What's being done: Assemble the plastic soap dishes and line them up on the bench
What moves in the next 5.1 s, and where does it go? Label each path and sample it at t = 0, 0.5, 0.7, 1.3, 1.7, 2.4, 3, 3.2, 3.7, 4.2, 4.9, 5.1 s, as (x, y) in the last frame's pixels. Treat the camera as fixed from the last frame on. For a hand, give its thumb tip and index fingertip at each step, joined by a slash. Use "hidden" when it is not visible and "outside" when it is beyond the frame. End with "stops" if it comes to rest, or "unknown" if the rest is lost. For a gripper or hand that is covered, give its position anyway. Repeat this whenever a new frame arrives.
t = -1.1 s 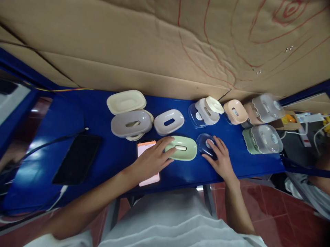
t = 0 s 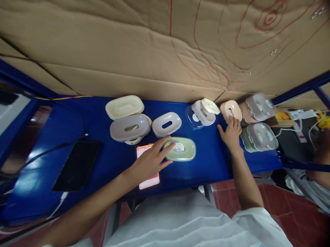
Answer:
green slotted soap tray: (180, 149) (180, 150) (180, 151) (182, 153) (206, 141) (229, 116) stops
clear lid with sticker: (180, 148) (180, 149) (180, 149) (182, 152) (208, 139) (230, 114) stops
lavender slotted soap tray: (167, 124) (167, 124) (167, 124) (167, 124) (167, 124) (169, 133) (183, 150) (182, 150) (178, 150) (178, 147) (184, 145) (184, 145)
large gray slotted soap tray: (130, 128) (130, 128) (130, 128) (130, 128) (130, 128) (130, 128) (130, 128) (130, 128) (126, 127) (146, 127) (135, 123) (134, 124)
peach slotted soap tray: (231, 111) (232, 111) (228, 110) (214, 115) (215, 116) (214, 117) (203, 111) stops
left hand: (172, 160)/(176, 144) (171, 161)/(176, 145) (170, 162)/(176, 146) (171, 164)/(178, 148) (173, 158)/(176, 141) (168, 151)/(173, 145) (175, 166)/(181, 163) (163, 153)/(174, 151) (136, 135)/(138, 130) (152, 136)/(154, 130) (144, 132)/(148, 126) (149, 136)/(153, 135)
right hand: (220, 125)/(230, 116) (219, 119)/(230, 108) (220, 116)/(227, 107) (206, 140)/(209, 121) (209, 155)/(218, 140) (217, 127)/(219, 115) (193, 130)/(192, 115) (192, 137)/(186, 131) (174, 168)/(173, 155) (176, 162)/(172, 152) (189, 138)/(184, 136) (190, 135)/(184, 129)

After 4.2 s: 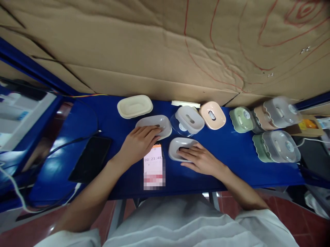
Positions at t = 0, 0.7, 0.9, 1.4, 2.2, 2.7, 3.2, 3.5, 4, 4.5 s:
lavender slotted soap tray: (184, 149) (191, 148) (191, 148) (191, 148) (186, 152) (196, 156) (196, 156) (191, 161) (187, 155) (186, 155)
large gray slotted soap tray: (154, 128) (143, 122) stops
clear lid with sticker: (180, 126) (180, 126) (180, 126) (180, 126) (180, 126) (180, 126) (180, 126) (184, 128) (203, 145) (188, 154)
cream soap dish base: hidden hidden (188, 127) (192, 128) (201, 133) (202, 170) hidden hidden hidden hidden
left hand: (159, 137)/(161, 131) (151, 132)/(156, 126) (157, 137)/(160, 135) (174, 169)/(174, 162) (183, 167)/(186, 162) (193, 171)/(195, 166) (191, 169)/(194, 167) (181, 171)/(180, 175) (178, 165)/(182, 166) (177, 164)/(177, 162)
right hand: (182, 165)/(178, 154) (197, 142)/(191, 139) (198, 139)/(192, 131) (204, 133)/(197, 127) (205, 144)/(201, 139) (210, 172)/(213, 157) (210, 165)/(204, 155) (196, 145)/(188, 137) (208, 157)/(207, 146) (197, 168)/(192, 160)

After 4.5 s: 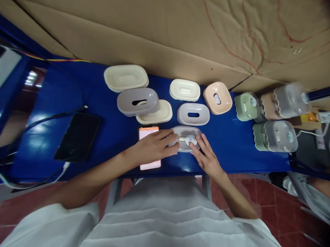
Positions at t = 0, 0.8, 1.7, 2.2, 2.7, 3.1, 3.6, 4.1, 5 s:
lavender slotted soap tray: (185, 139) (247, 106) (257, 102) stops
large gray slotted soap tray: (138, 102) (138, 102) (138, 102) (138, 102) (138, 102) (138, 102) (138, 102) (138, 102) (148, 99)
cream soap dish base: (156, 113) (156, 113) (156, 113) (156, 113) (156, 113) (156, 113) (159, 112) (181, 134) hidden
lavender slotted soap tray: (193, 115) (193, 115) (193, 115) (193, 115) (193, 110) (199, 109) (203, 112) stops
peach slotted soap tray: (218, 98) (218, 98) (217, 98) (190, 139) (187, 137) (184, 131) (186, 126) (190, 123) (176, 122)
clear lid with sticker: (187, 139) (250, 105) (261, 100) stops
left hand: (175, 148)/(175, 146) (175, 149)/(183, 147) (173, 141)/(178, 139) (172, 140)/(183, 135) (176, 148)/(175, 146) (172, 141)/(172, 140) (160, 121)/(161, 121) (176, 140)/(183, 138) (151, 112)/(154, 107)
right hand: (194, 153)/(191, 145) (239, 119)/(256, 108) (214, 114)/(218, 101) (197, 157)/(191, 147) (201, 123)/(196, 115) (209, 123)/(206, 116) (189, 139)/(185, 133) (191, 138)/(187, 130) (186, 135)/(177, 125)

